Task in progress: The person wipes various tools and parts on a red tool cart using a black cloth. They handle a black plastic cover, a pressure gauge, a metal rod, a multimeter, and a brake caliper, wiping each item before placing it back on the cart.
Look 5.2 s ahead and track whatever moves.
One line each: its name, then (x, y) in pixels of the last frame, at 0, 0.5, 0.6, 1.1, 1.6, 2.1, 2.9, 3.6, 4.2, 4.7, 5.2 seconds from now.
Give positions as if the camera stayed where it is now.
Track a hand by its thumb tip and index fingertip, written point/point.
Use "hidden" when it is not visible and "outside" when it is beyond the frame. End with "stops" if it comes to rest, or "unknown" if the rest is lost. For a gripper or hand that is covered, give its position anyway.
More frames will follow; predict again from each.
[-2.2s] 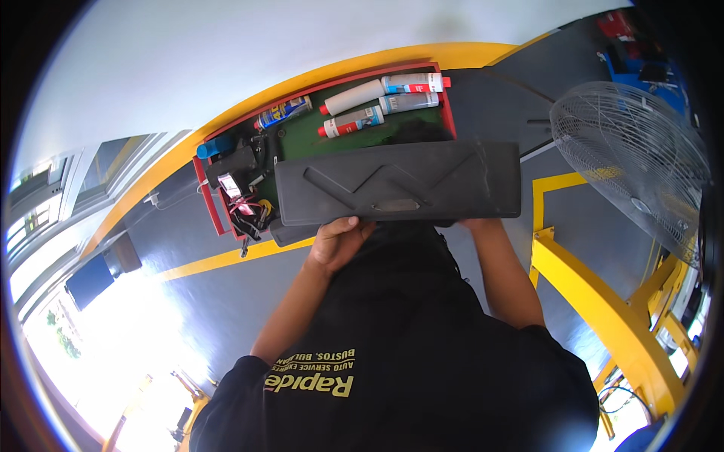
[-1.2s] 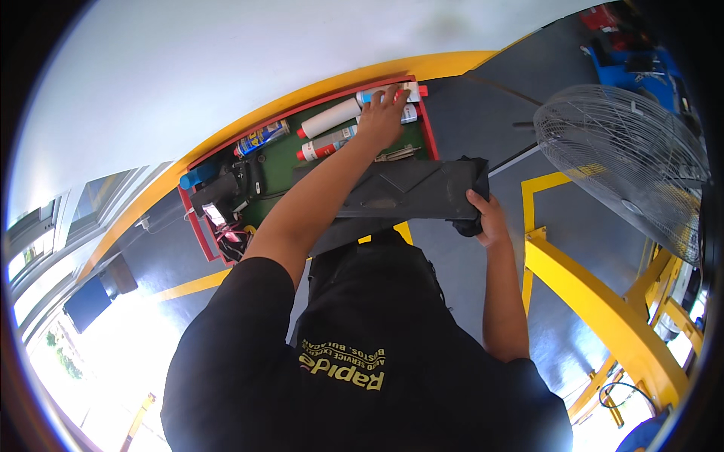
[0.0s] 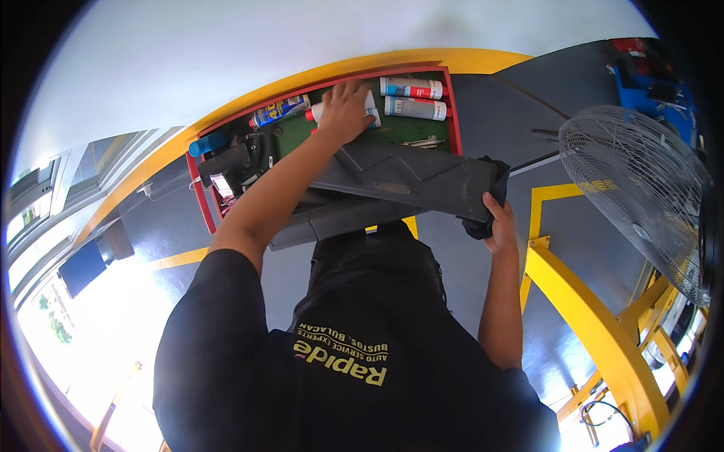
wide black plastic case with zigzag ridges: (402, 179) (410, 171) (413, 172) (440, 167) (441, 166) (422, 122) (377, 96) (370, 99) (359, 96) (355, 100) (353, 102)
black cloth: (483, 217) (498, 210) (503, 206) (526, 213) (520, 212) (523, 138) (471, 87) (509, 93) (422, 86) (421, 91) (427, 89)
blue and yellow spray can: (279, 110) (279, 110) (279, 110) (279, 110) (279, 110) (280, 112) (264, 142) (251, 136) stops
white can marked degreaser: (334, 110) (352, 93) (355, 93) (342, 92) (342, 92) (342, 92) hidden hidden hidden hidden hidden
spray can with red, white and blue label: (364, 120) (354, 110) (352, 111) (330, 112) (330, 112) (330, 112) hidden hidden hidden hidden hidden
left hand: (373, 120)/(371, 85) (352, 120)/(358, 84) (351, 119)/(358, 87) (409, 115)/(423, 92) (417, 110)/(416, 87) (297, 112)/(291, 94) (306, 154)/(292, 137) (336, 112)/(341, 113) (322, 116)/(329, 119) stops
right hand: (486, 192)/(479, 184) (501, 188)/(497, 177) (505, 185)/(502, 174) (530, 194)/(528, 181) (523, 196)/(520, 183) (529, 139)/(520, 129) (465, 85)/(467, 82) (499, 88)/(514, 92) (425, 101)/(436, 84) (425, 107)/(435, 95) (429, 105)/(440, 91)

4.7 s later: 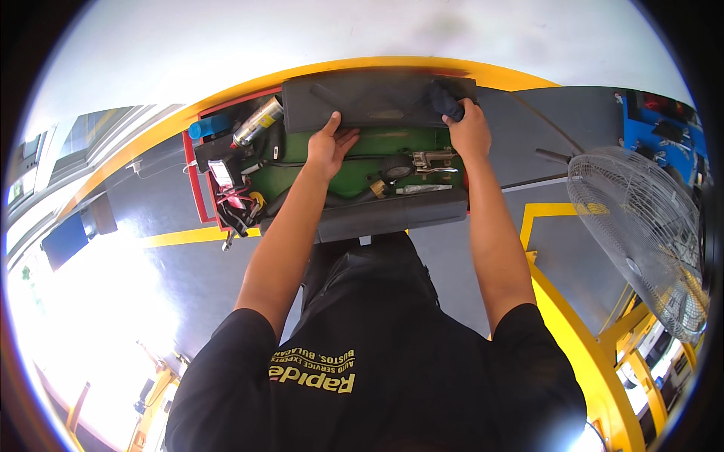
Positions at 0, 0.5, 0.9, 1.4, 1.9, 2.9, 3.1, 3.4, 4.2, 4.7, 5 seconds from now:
black cloth: (445, 99) (451, 99) (485, 122) (487, 169) (462, 158) (209, 266) (228, 326) (197, 321) (177, 383) (219, 354) (215, 344)
tire pressure gauge with hose: (396, 168) (396, 168) (396, 168) (398, 162) (403, 161) (232, 348) (212, 366) (184, 355) (171, 383) (178, 378) (170, 385)
left hand: (339, 113)/(342, 116) (341, 113)/(347, 118) (329, 136)/(330, 137) (392, 174)/(382, 146) (401, 171)/(380, 143) (208, 307)/(239, 306) (202, 331)/(224, 316) (158, 370)/(152, 343) (164, 370)/(159, 347) (167, 363)/(171, 344) (160, 377)/(156, 355)
right hand: (447, 117)/(458, 106) (450, 116)/(463, 103) (475, 131)/(487, 127) (487, 177)/(495, 163) (473, 170)/(474, 140) (228, 301)/(221, 257) (228, 341)/(200, 307) (168, 324)/(175, 301) (185, 392)/(159, 369) (204, 367)/(213, 341) (171, 355)/(198, 327)

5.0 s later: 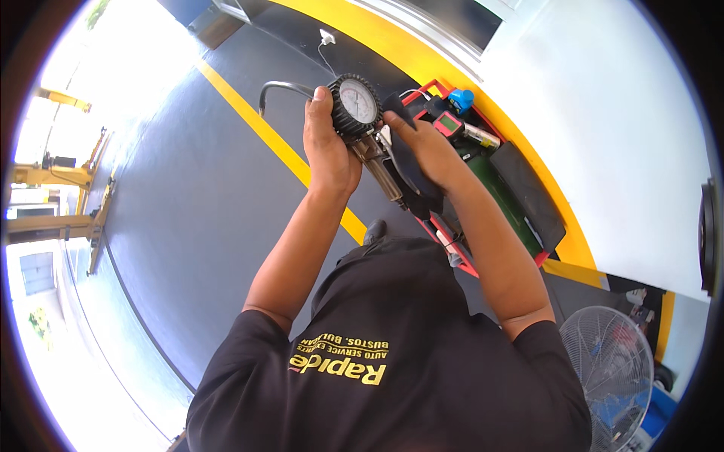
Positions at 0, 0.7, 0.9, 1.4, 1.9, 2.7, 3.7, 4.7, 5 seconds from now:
black cloth: (409, 164) (428, 200) (446, 154) (449, 110) (567, 183) (556, 254) (546, 218) (548, 222) (558, 227)
tire pressure gauge with hose: (355, 105) (395, 147) (401, 152) (424, 183) (425, 212) (546, 227) (530, 208) (537, 213) (545, 215)
left hand: (309, 91)/(349, 88) (370, 101)/(414, 99) (377, 111)/(403, 107) (447, 170)/(439, 150) (444, 220)/(454, 192) (541, 155)/(543, 162) (498, 145)/(492, 148) (509, 164)/(500, 164) (491, 199)/(491, 187)
right hand: (385, 110)/(389, 141) (431, 150)/(413, 168) (440, 147)/(442, 161) (447, 109)/(448, 104) (599, 167)/(585, 165) (545, 262)/(563, 239) (538, 232)/(552, 208) (546, 237)/(559, 217) (551, 239)/(570, 226)

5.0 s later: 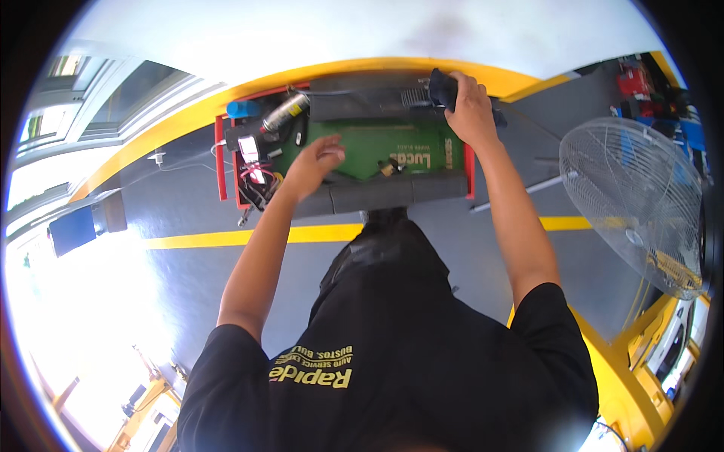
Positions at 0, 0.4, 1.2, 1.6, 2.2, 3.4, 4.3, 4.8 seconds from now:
black cloth: (443, 90) (423, 189) (356, 200) (428, 184) (438, 202) (410, 182) (411, 138) (413, 146)
long narrow black plastic case: (371, 194) (369, 196) (382, 192) (370, 189) (319, 180) (360, 170) (373, 136) (375, 146)
left hand: (341, 160)/(337, 141) (316, 225)/(310, 182) (315, 215)/(308, 183) (316, 215)/(310, 179) (239, 204)/(217, 153) (377, 196)/(382, 172) (356, 127)/(365, 129) (362, 137)/(373, 141)
right hand: (449, 109)/(454, 76) (416, 204)/(426, 163) (367, 209)/(353, 180) (440, 202)/(426, 160) (437, 230)/(422, 169) (404, 201)/(401, 149) (419, 152)/(409, 123) (423, 156)/(417, 129)

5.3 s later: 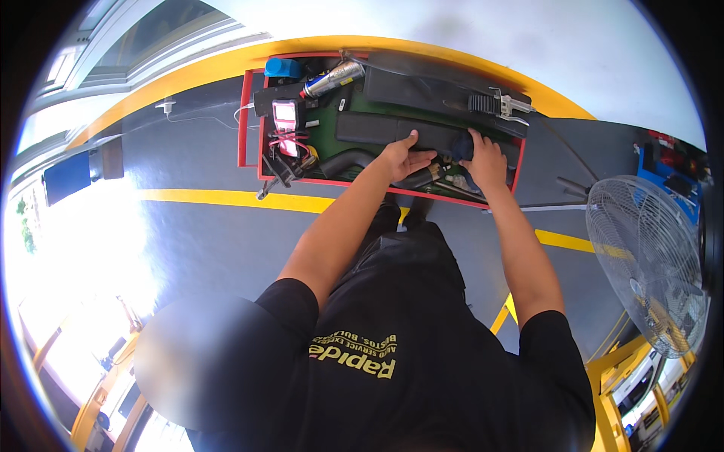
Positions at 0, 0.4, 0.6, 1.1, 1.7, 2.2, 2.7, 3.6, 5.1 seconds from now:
black cloth: (459, 147) (460, 145) (461, 145) (485, 184) (498, 242) (506, 197) (492, 179) (489, 200) (530, 231)
curved black rubber hose: (356, 160) (356, 160) (356, 160) (388, 171) (398, 169) (479, 203) (447, 172) (443, 167) (453, 176)
silver metal rod: (458, 190) (458, 190) (458, 190) (458, 190) (458, 190) (458, 190) (458, 190) (453, 188) (504, 265)
left hand: (415, 130)/(424, 143) (418, 138)/(416, 155) (388, 132)/(380, 144) (351, 173)/(353, 145) (349, 159)/(355, 133) (449, 210)/(463, 175) (415, 166)/(410, 141) (427, 180)/(423, 180) (482, 273)/(479, 292)
right hand: (465, 164)/(472, 130) (462, 162)/(472, 130) (461, 160)/(471, 130) (499, 165)/(503, 160) (524, 226)/(507, 217) (528, 178)/(527, 174) (496, 170)/(504, 163) (487, 179)/(499, 168) (554, 195)/(548, 207)

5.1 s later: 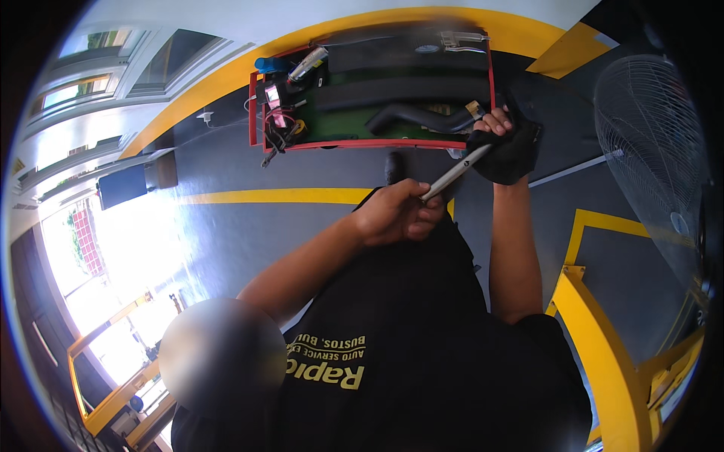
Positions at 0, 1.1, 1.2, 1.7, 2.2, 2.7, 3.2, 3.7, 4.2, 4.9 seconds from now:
black cloth: (506, 150) (279, 173) (280, 170) (318, 102) (310, 110) (337, 113) (338, 139) (343, 130) stops
silver metal rod: (455, 173) (207, 148) (207, 149) (207, 190) (219, 180) (275, 95) (303, 121) (294, 126) stops
red multimeter with leads: (274, 103) (274, 103) (274, 103) (274, 103) (274, 103) (273, 98) (292, 102) (294, 101) (291, 101) (230, 135)
left hand: (426, 183)/(429, 207) (216, 131)/(230, 133) (214, 132)/(226, 135) (215, 166)/(223, 165) (226, 153)/(241, 150) (294, 101)/(286, 91) (298, 128)/(282, 116) (296, 122)/(285, 118) (281, 110)/(276, 99) (244, 137)/(215, 120)
right hand: (524, 106)/(511, 113) (262, 166)/(277, 159) (263, 163)/(279, 158) (298, 97)/(317, 93) (298, 116)/(312, 107) (322, 119)/(330, 113) (328, 137)/(339, 132) (332, 135)/(342, 126) (335, 125)/(345, 121) (333, 125)/(341, 119)

